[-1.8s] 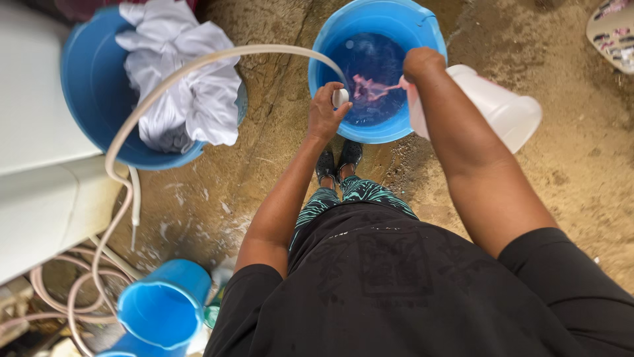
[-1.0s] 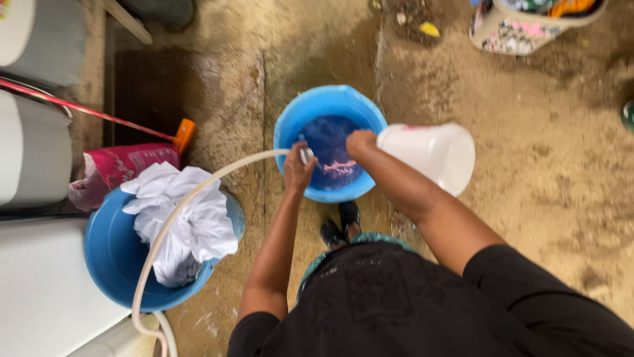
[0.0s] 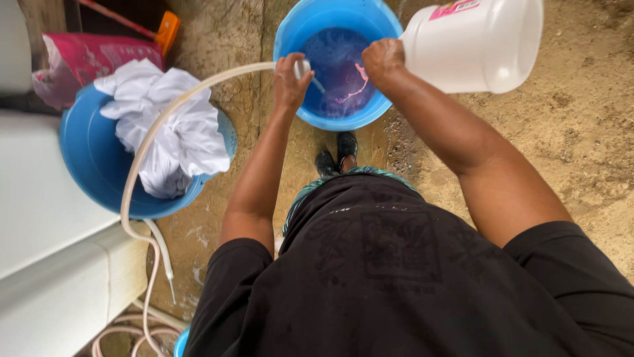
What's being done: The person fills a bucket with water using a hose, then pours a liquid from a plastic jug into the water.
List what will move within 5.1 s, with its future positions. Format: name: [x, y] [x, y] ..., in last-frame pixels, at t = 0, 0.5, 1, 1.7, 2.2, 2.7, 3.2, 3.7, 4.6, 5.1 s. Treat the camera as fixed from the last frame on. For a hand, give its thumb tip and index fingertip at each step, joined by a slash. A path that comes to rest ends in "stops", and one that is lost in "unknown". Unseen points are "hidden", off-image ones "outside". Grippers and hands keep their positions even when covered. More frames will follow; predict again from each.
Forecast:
white plastic jug with pink label: [471, 45] [460, 28] [458, 12] [437, 8] [449, 21] [416, 54] [344, 123] [349, 140] [332, 119] [339, 95]
small white jug cap: [302, 68] [296, 70] [290, 69] [290, 73] [307, 71] [280, 59] [301, 74] hidden hidden hidden
left hand: [313, 73]/[302, 58] [307, 74]/[298, 59] [302, 72]/[292, 58] [302, 77]/[291, 63] [317, 75]/[307, 61] [288, 60]/[284, 47] [306, 74]/[305, 75] [323, 89]/[328, 92] [273, 28]/[270, 8] [255, 24]/[256, 18]
right hand: [379, 65]/[377, 63] [374, 64]/[371, 59] [377, 44]/[374, 39] [356, 51]/[352, 48] [369, 61]/[366, 52] [345, 60]/[344, 60] [348, 80]/[357, 80] [362, 104]/[363, 109] [347, 84]/[349, 88] [337, 65]/[340, 60]

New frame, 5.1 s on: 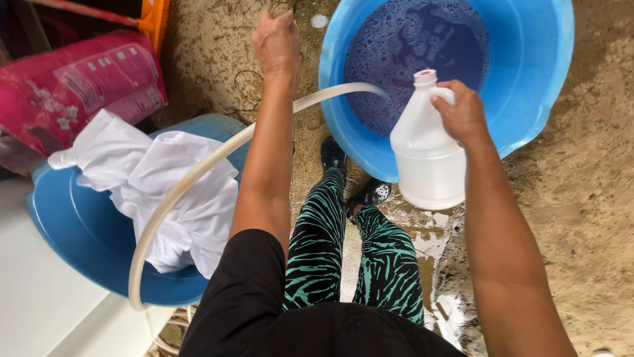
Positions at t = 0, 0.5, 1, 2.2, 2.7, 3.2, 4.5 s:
white plastic jug with pink label: [429, 149] [454, 141] [609, 180] [553, 193] [557, 195] [542, 197] [530, 203]
long beige water hose: [195, 176] [205, 178] [221, 140] [137, 165] [115, 164] [108, 156] [112, 154]
left hand: [285, 17]/[287, 4] [381, 78]/[378, 74] [410, 77]/[425, 69] [352, 121]/[398, 105] [331, 124]/[371, 105] [325, 119]/[356, 104] [318, 117]/[362, 103]
right hand: [431, 96]/[436, 85] [440, 98]/[448, 83] [548, 129]/[569, 108] [516, 180]/[536, 158] [494, 177]/[507, 154] [475, 175]/[484, 151] [476, 180]/[485, 158]

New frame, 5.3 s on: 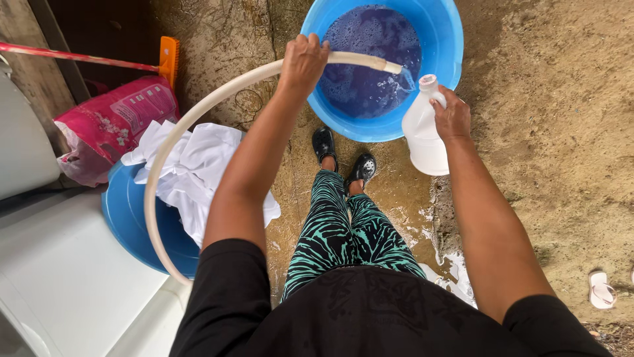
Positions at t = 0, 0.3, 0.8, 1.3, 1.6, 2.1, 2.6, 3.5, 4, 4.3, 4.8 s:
white plastic jug with pink label: [427, 133] [415, 129] [444, 171] [483, 167] [457, 163] [381, 175] [353, 165] [383, 192] [389, 191] [474, 170] [511, 150]
long beige water hose: [193, 115] [217, 128] [258, 166] stops
small white jug cap: hidden hidden hidden [340, 137] [337, 135] [337, 115] [330, 102] [333, 98] [333, 108] [336, 106] [340, 103]
left hand: [312, 62]/[323, 47] [346, 83]/[341, 81] [342, 128]/[341, 131] [348, 141]/[338, 136] [345, 135]/[337, 130] [345, 119]/[336, 112] [340, 105]/[333, 98] [339, 105]/[331, 92] [341, 115]/[333, 102] [346, 114]/[338, 97] [353, 111]/[345, 95]
right hand: [431, 100]/[440, 86] [428, 95]/[432, 83] [430, 121]/[435, 112] [435, 122]/[446, 116] [429, 118]/[441, 122] [388, 110]/[392, 126] [386, 108]/[384, 119] [397, 128]/[397, 140] [381, 132]/[393, 144] [399, 134]/[399, 132] [419, 127]/[427, 115]

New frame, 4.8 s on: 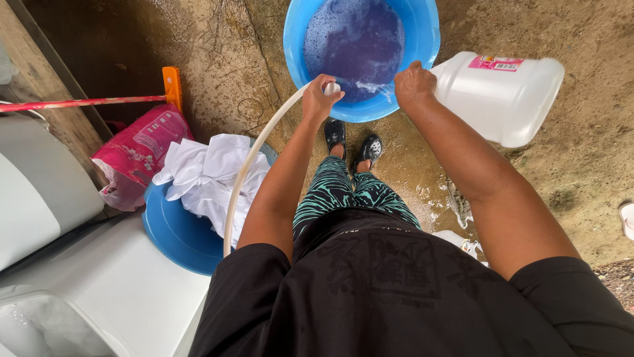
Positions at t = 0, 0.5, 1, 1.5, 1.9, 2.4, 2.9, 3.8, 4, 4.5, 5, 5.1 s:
white plastic jug with pink label: [495, 96] [510, 70] [502, 69] [490, 73] [487, 71] [485, 63] [481, 61] [486, 65] [487, 69] [494, 72] stops
small white jug cap: [331, 89] [329, 78] [333, 82] [331, 85] [334, 82] [338, 81] [341, 79] [341, 76] [341, 81] stops
left hand: [344, 94]/[334, 81] [339, 84]/[331, 70] [344, 87]/[333, 72] [342, 91]/[332, 78] [345, 88]/[335, 74] [348, 85]/[338, 71] [350, 84]/[340, 72] [351, 82]/[341, 68] [352, 86]/[341, 71] stops
right hand: [407, 95]/[412, 82] [411, 90]/[414, 73] [403, 84]/[402, 73] [394, 80]/[394, 73] [392, 80]/[391, 75] [389, 77]/[389, 68] [387, 80]/[389, 67] [389, 78]/[388, 71] [389, 84]/[388, 76] [395, 80]/[395, 73] [396, 87]/[396, 77] [397, 90]/[397, 79]

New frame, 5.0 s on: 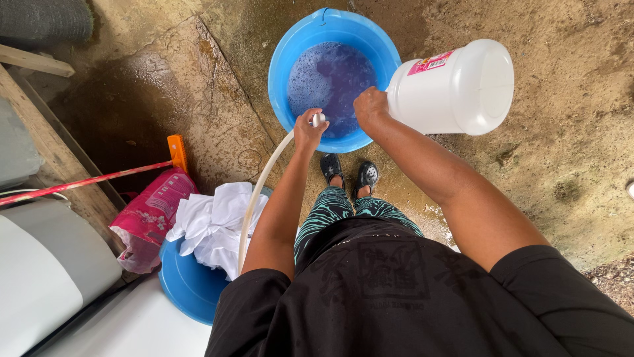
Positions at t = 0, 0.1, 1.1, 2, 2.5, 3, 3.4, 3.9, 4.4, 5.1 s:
white plastic jug with pink label: [451, 89] [450, 90] [440, 102] [430, 129] [555, 123] outside outside outside outside outside
small white jug cap: [318, 119] [317, 119] [308, 122] [375, 108] [494, 95] outside outside outside outside outside
left hand: [327, 122]/[321, 111] [327, 123]/[320, 111] [315, 122]/[309, 116] [380, 119]/[380, 96] [509, 102]/[493, 88] outside outside outside outside outside
right hand: [370, 114]/[368, 106] [371, 117]/[369, 108] [369, 114]/[370, 106] [395, 130]/[401, 108] [508, 120]/[527, 105] outside outside outside outside outside

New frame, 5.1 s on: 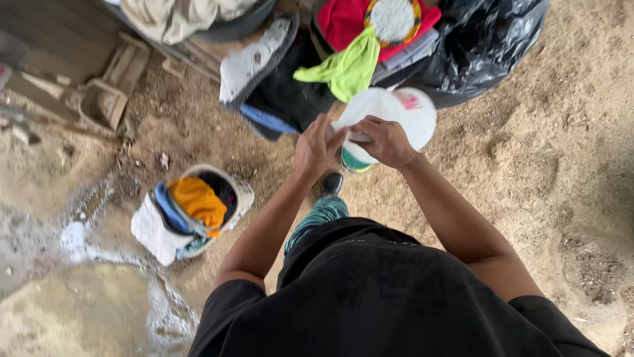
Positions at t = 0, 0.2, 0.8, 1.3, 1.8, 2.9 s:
white plastic jug with pink label: [389, 121] [361, 129] [350, 62] [367, 124] [357, 90] [324, 66]
small white jug cap: [335, 128] [328, 106] [309, 48] [316, 52] [324, 55] hidden
left hand: [346, 133]/[330, 125] [331, 108]/[333, 91] [322, 41]/[302, 42] [335, 119]/[332, 101] [333, 72]/[332, 41] [311, 45]/[298, 33]
right hand: [352, 139]/[354, 127] [338, 113]/[338, 99] [323, 63]/[334, 52] [347, 111]/[339, 109] [347, 68]/[345, 58] [316, 68]/[313, 48]

